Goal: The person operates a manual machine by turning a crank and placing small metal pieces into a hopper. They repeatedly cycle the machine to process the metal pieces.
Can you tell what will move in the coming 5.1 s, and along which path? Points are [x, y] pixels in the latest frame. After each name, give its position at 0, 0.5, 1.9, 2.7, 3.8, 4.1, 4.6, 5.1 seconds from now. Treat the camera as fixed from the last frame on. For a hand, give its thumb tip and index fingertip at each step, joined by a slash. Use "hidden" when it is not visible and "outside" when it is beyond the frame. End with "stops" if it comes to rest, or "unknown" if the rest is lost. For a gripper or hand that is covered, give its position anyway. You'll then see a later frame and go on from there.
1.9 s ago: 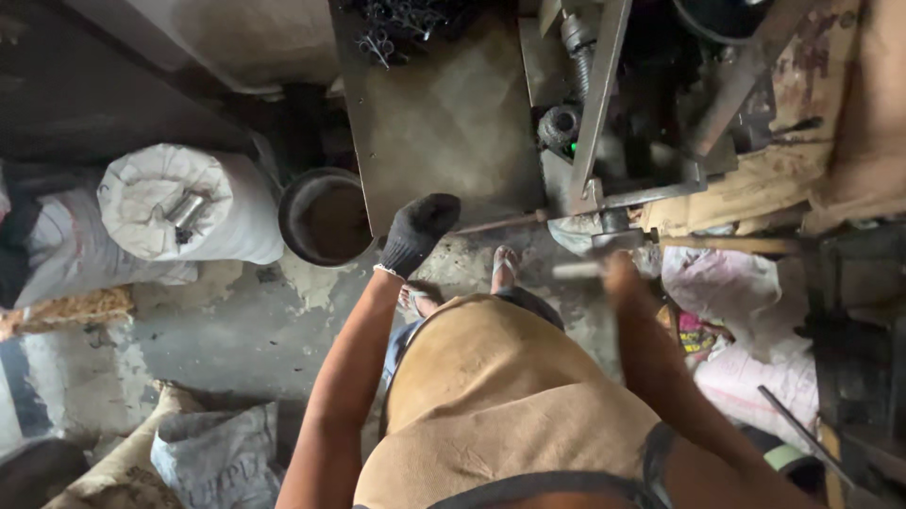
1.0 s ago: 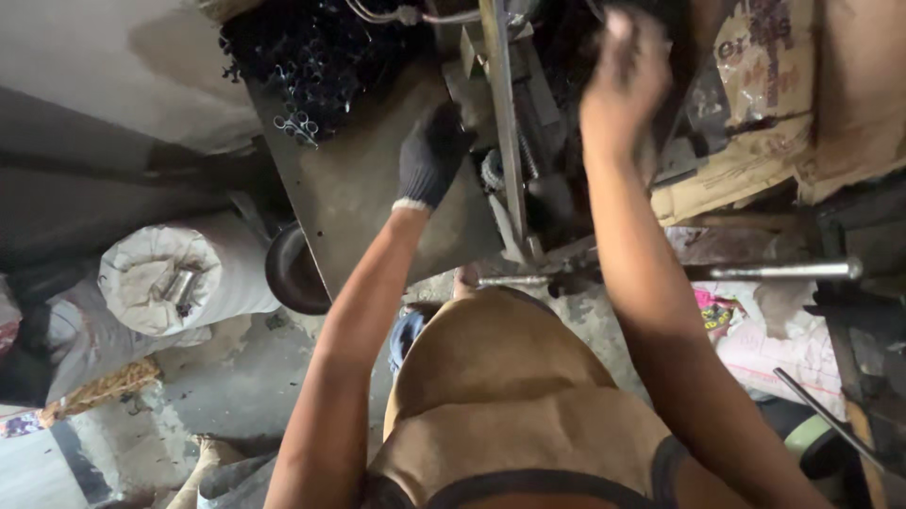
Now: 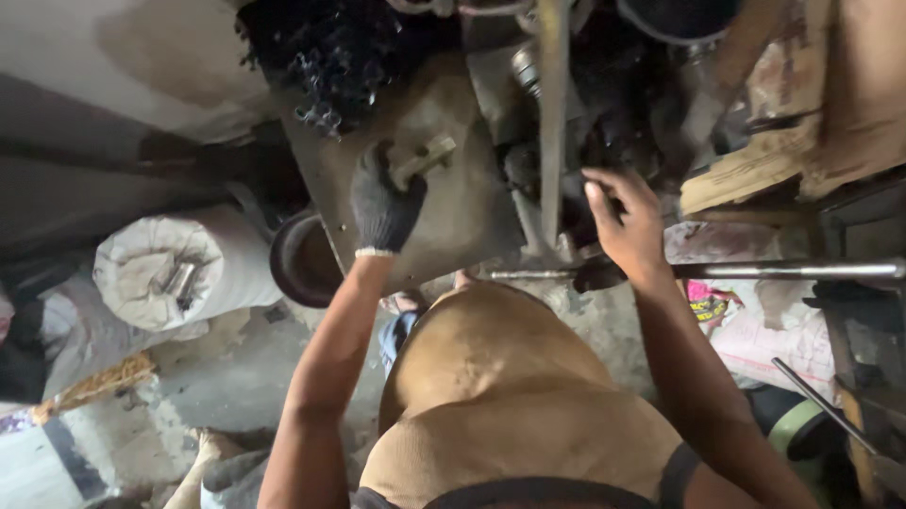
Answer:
metal mold block with pins: [420, 156] [403, 214] [462, 192] [400, 232] [406, 235] [402, 235] [399, 228] [421, 176]
square mold plate with cavities: [429, 164] [423, 208] [473, 193] [458, 182] [460, 187] [453, 200] [419, 230] [435, 189]
left hand: [418, 174]/[386, 137] [427, 242]/[372, 172] [476, 217]/[483, 162] [427, 263]/[357, 204] [436, 262]/[374, 207] [427, 268]/[376, 210] [407, 268]/[390, 199] [440, 201]/[404, 172]
right hand: [589, 188]/[590, 172] [595, 197]/[604, 197] [593, 190]/[603, 188] [479, 178]/[485, 166] [502, 204]/[464, 153] [494, 213]/[445, 168] [414, 260]/[412, 193] [612, 223]/[626, 204]

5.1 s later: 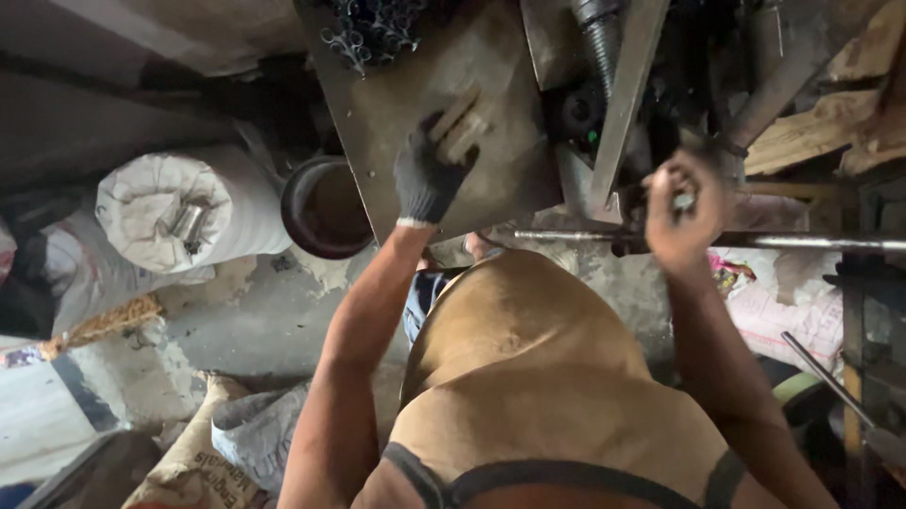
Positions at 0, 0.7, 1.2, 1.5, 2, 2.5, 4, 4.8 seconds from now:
long steel crank bar: [722, 242] [722, 242] [722, 242] [722, 242] [731, 231] [553, 231] [592, 181] [588, 210]
metal mold block with pins: [453, 119] outside hidden hidden hidden hidden hidden hidden
square mold plate with cavities: [466, 134] outside hidden hidden hidden hidden hidden hidden
left hand: [471, 147]/[434, 113] [542, 13]/outside [547, 5]/[525, 4] outside [484, 120]/[482, 81] [410, 214]/[400, 189] [456, 242]/[432, 229] [501, 259]/[486, 253]
right hand: [658, 173]/[678, 152] [666, 146]/[680, 136] [653, 151]/[663, 147] [654, 149]/[661, 148] [727, 222]/[773, 208] [671, 207]/[688, 191] [816, 108]/[791, 113] [853, 92]/[863, 76]

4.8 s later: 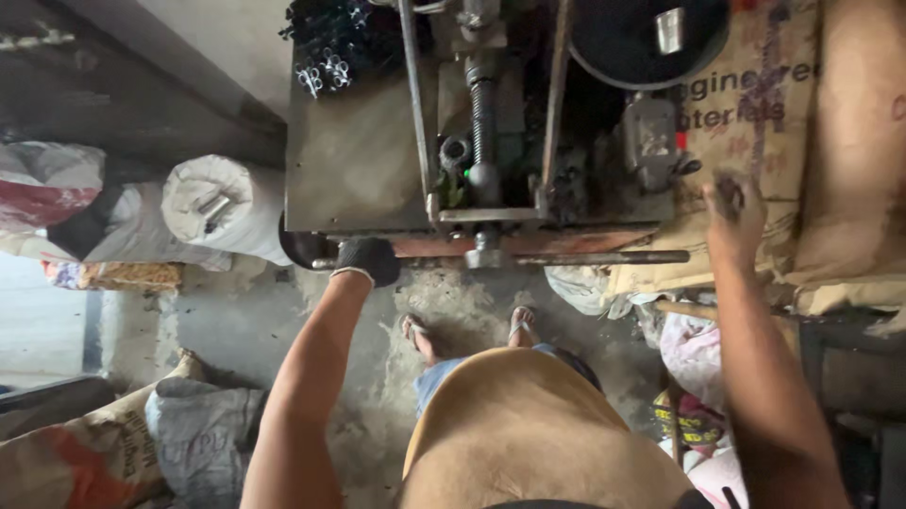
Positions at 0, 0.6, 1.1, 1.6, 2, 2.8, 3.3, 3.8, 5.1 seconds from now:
black-handled switch lever: [687, 168] [667, 114] [665, 113] [664, 111] [667, 111] [670, 111] [671, 113] [677, 108] [688, 189]
left hand: [390, 259]/[386, 256] [396, 273]/[383, 264] [401, 275]/[387, 272] [404, 274]/[388, 271] [409, 271]/[391, 275] [409, 270]/[391, 273] [410, 271]/[391, 274] [405, 268]/[389, 270] [404, 263]/[395, 259]
right hand: [704, 182]/[717, 172] [656, 110]/[663, 100] [655, 104]/[661, 100] [655, 103]/[662, 103] [661, 102]/[661, 101] [664, 101]/[667, 96] [665, 105]/[668, 98] [678, 94]/[678, 86] [700, 182]/[691, 169]

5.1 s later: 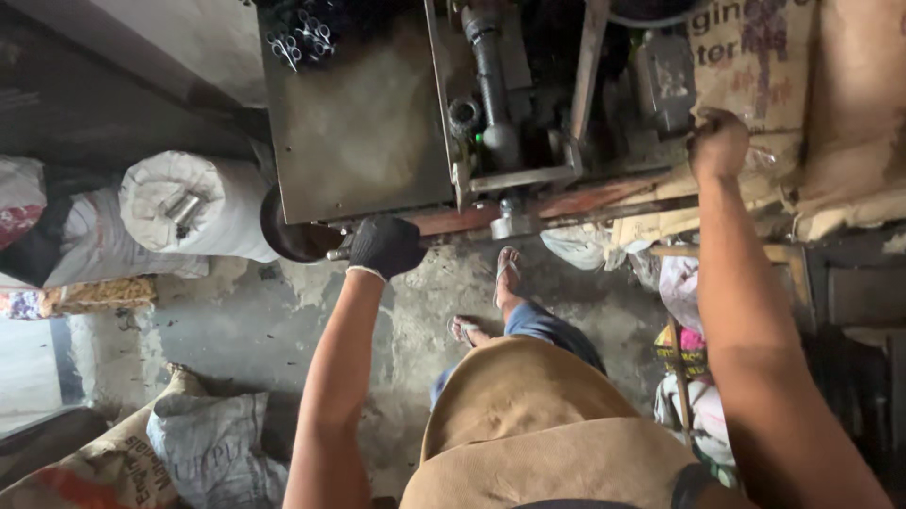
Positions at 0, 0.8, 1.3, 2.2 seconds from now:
black-handled switch lever: [699, 130] [724, 111] [720, 124] hidden
left hand: [421, 246]/[409, 243] [400, 249]/[386, 246] stops
right hand: [711, 122]/[699, 109] [722, 119]/[705, 125] [724, 125]/[710, 126] outside

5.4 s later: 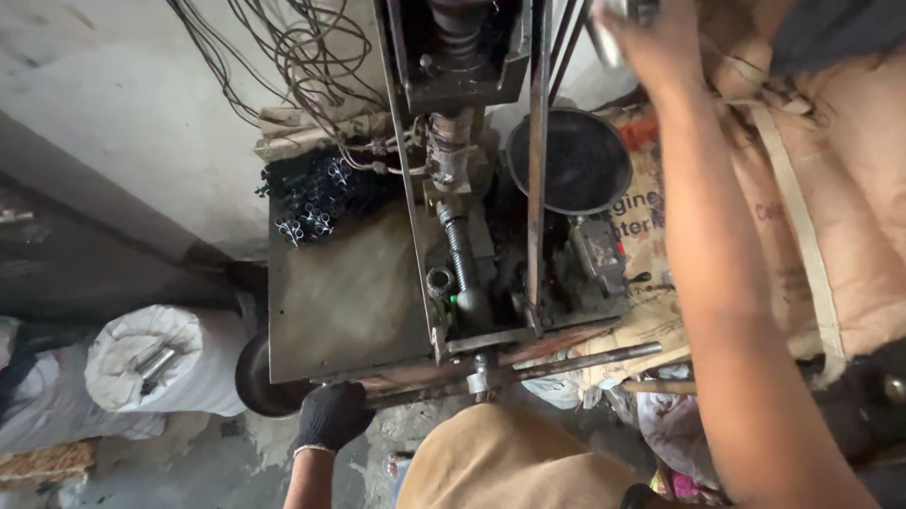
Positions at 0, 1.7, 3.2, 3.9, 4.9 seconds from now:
small steel cup: [612, 34] [642, 30] [560, 176] stops
black-handled switch lever: [640, 277] [640, 277] [616, 240] [622, 240] [637, 312]
right hand: [603, 37]/[630, 22] [632, 59]/[643, 56] [609, 232]/[618, 236] [607, 228]/[622, 225] [651, 293]/[641, 289]

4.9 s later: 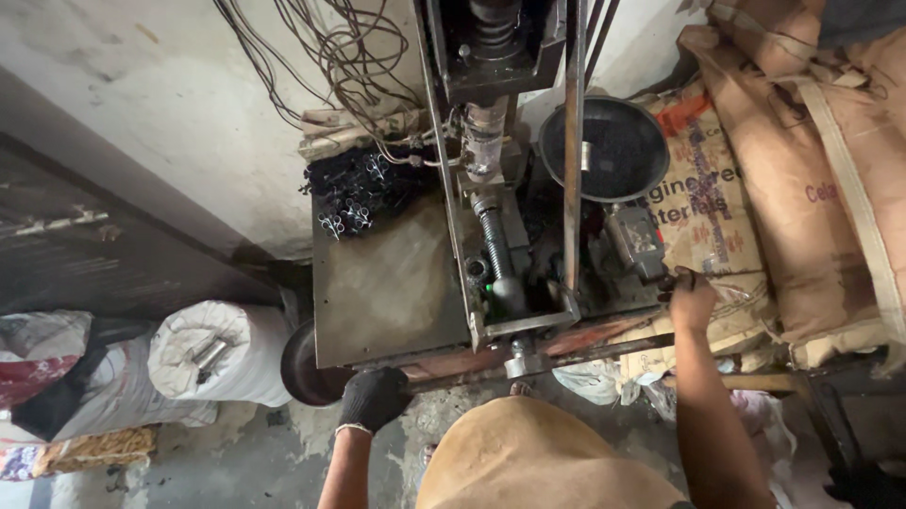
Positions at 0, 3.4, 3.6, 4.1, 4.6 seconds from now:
black-handled switch lever: [670, 288] [684, 258] [684, 258] [664, 223] [663, 223]

